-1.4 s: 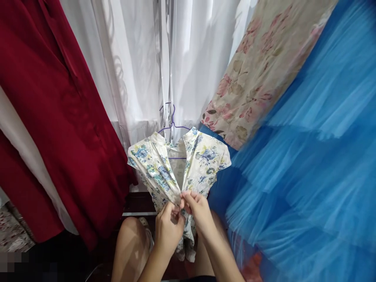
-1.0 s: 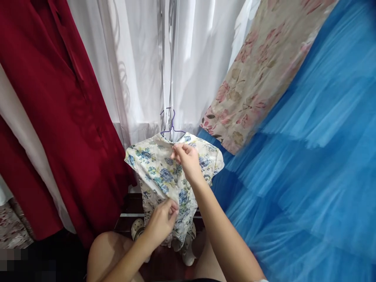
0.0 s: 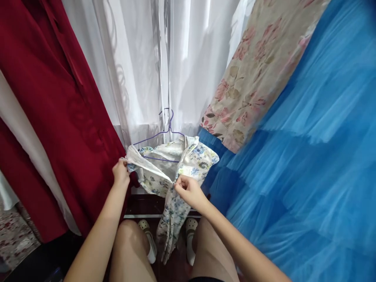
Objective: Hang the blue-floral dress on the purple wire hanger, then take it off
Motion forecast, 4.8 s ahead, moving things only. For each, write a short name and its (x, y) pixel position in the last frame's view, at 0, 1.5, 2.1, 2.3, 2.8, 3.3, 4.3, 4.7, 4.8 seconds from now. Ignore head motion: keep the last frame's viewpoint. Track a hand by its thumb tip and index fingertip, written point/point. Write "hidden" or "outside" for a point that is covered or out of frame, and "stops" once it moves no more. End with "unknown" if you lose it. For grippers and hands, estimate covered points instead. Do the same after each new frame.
white dress with blue floral print: (175, 186) (187, 238) (160, 191) (165, 180) (177, 183) (177, 189) (153, 209) (156, 201) (157, 199)
purple wire hanger: (167, 141) (167, 141) (167, 141) (167, 141) (167, 141) (167, 141) (149, 152) (153, 148) (154, 147)
left hand: (122, 157)/(124, 161) (153, 230)/(149, 232) (137, 146)/(139, 145) (144, 144)/(144, 146) (143, 144)/(144, 147) (149, 144)/(150, 136) (162, 151)/(163, 153) unknown
right hand: (176, 187)/(178, 190) (206, 214)/(216, 222) (191, 161)/(186, 155) (204, 157)/(202, 143) (207, 147)/(205, 145) unknown

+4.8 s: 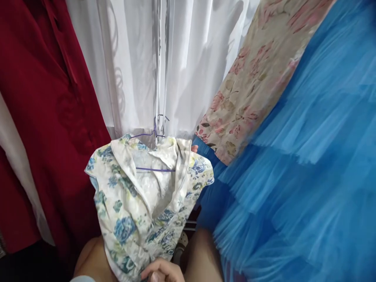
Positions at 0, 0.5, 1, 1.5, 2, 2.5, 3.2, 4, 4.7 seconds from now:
white dress with blue floral print: (142, 209) (148, 199) (150, 199) (148, 204) (152, 195) (152, 189) (152, 194) (157, 236) (177, 214)
purple wire hanger: (139, 154) (146, 148) stops

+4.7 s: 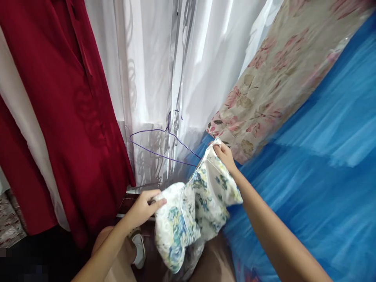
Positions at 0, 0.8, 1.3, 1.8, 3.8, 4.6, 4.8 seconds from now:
white dress with blue floral print: (194, 210) (160, 185) (162, 186) (144, 228) (167, 207) (173, 191) (172, 193)
purple wire hanger: (166, 143) (166, 143) (166, 143) (115, 157) (184, 144) stops
left hand: (167, 201)/(159, 207) (133, 133)/(137, 130) (141, 142)/(143, 138) (136, 153)/(134, 150) (141, 227)/(129, 217) (178, 255)/(185, 257) (177, 250)/(183, 250)
right hand: (211, 146)/(210, 150) (186, 147)/(185, 151) (214, 152)/(213, 163) (168, 214)/(158, 192) (178, 222)/(180, 240) (191, 155)/(189, 162) (188, 144)/(187, 151)

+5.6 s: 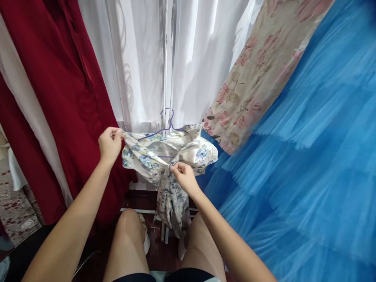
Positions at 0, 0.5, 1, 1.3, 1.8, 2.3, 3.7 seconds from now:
white dress with blue floral print: (170, 172) (177, 196) (179, 221) (185, 221) (163, 191) (156, 177) (169, 179)
left hand: (122, 133)/(123, 133) (147, 171)/(148, 174) (182, 194)/(190, 187) (170, 216)/(164, 219) (131, 162)/(130, 164) (149, 141)/(149, 135) (132, 150)/(131, 144)
right hand: (170, 168)/(174, 174) (185, 196)/(189, 198) (180, 196)/(178, 203) (201, 196)/(201, 201) (185, 158)/(184, 151) (183, 164)/(188, 154) (212, 145)/(199, 145)

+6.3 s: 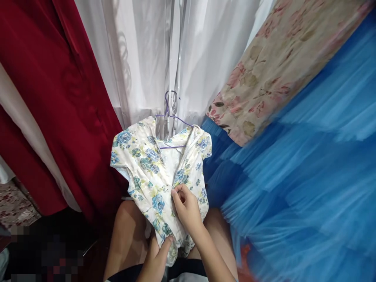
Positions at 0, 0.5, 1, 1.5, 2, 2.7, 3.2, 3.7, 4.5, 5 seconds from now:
white dress with blue floral print: (163, 184) (159, 183) (162, 183) (165, 176) (164, 169) (168, 174) (165, 166) (169, 176) (194, 220) (173, 184)
left hand: (171, 235)/(168, 226) (156, 230)/(156, 225) unknown
right hand: (173, 193)/(174, 197) (169, 199)/(170, 201) (178, 197)/(179, 207) (172, 205)/(172, 214) (172, 137)/(172, 143) (173, 141)/(174, 147) (167, 146)/(172, 151) (172, 174)/(176, 179) (196, 183)/(200, 187) (184, 128)/(184, 130)

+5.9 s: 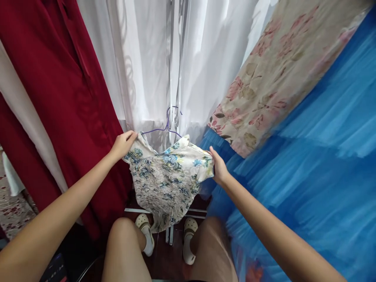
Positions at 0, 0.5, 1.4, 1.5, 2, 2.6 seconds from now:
white dress with blue floral print: (166, 179) (162, 200) (176, 188) (173, 191) (170, 189) (166, 187)
purple wire hanger: (167, 136) (115, 137) (189, 127) (180, 130) (182, 138) (182, 138)
left hand: (138, 134)/(137, 136) (128, 140)/(126, 141) (132, 149)/(152, 151) (144, 160)/(150, 159) (152, 187)/(149, 181) (147, 200)/(137, 194)
right hand: (206, 147)/(199, 156) (173, 178)/(156, 177) (218, 153)/(224, 143) (215, 153)/(219, 140) (185, 204)/(183, 204) (177, 199)/(177, 210)

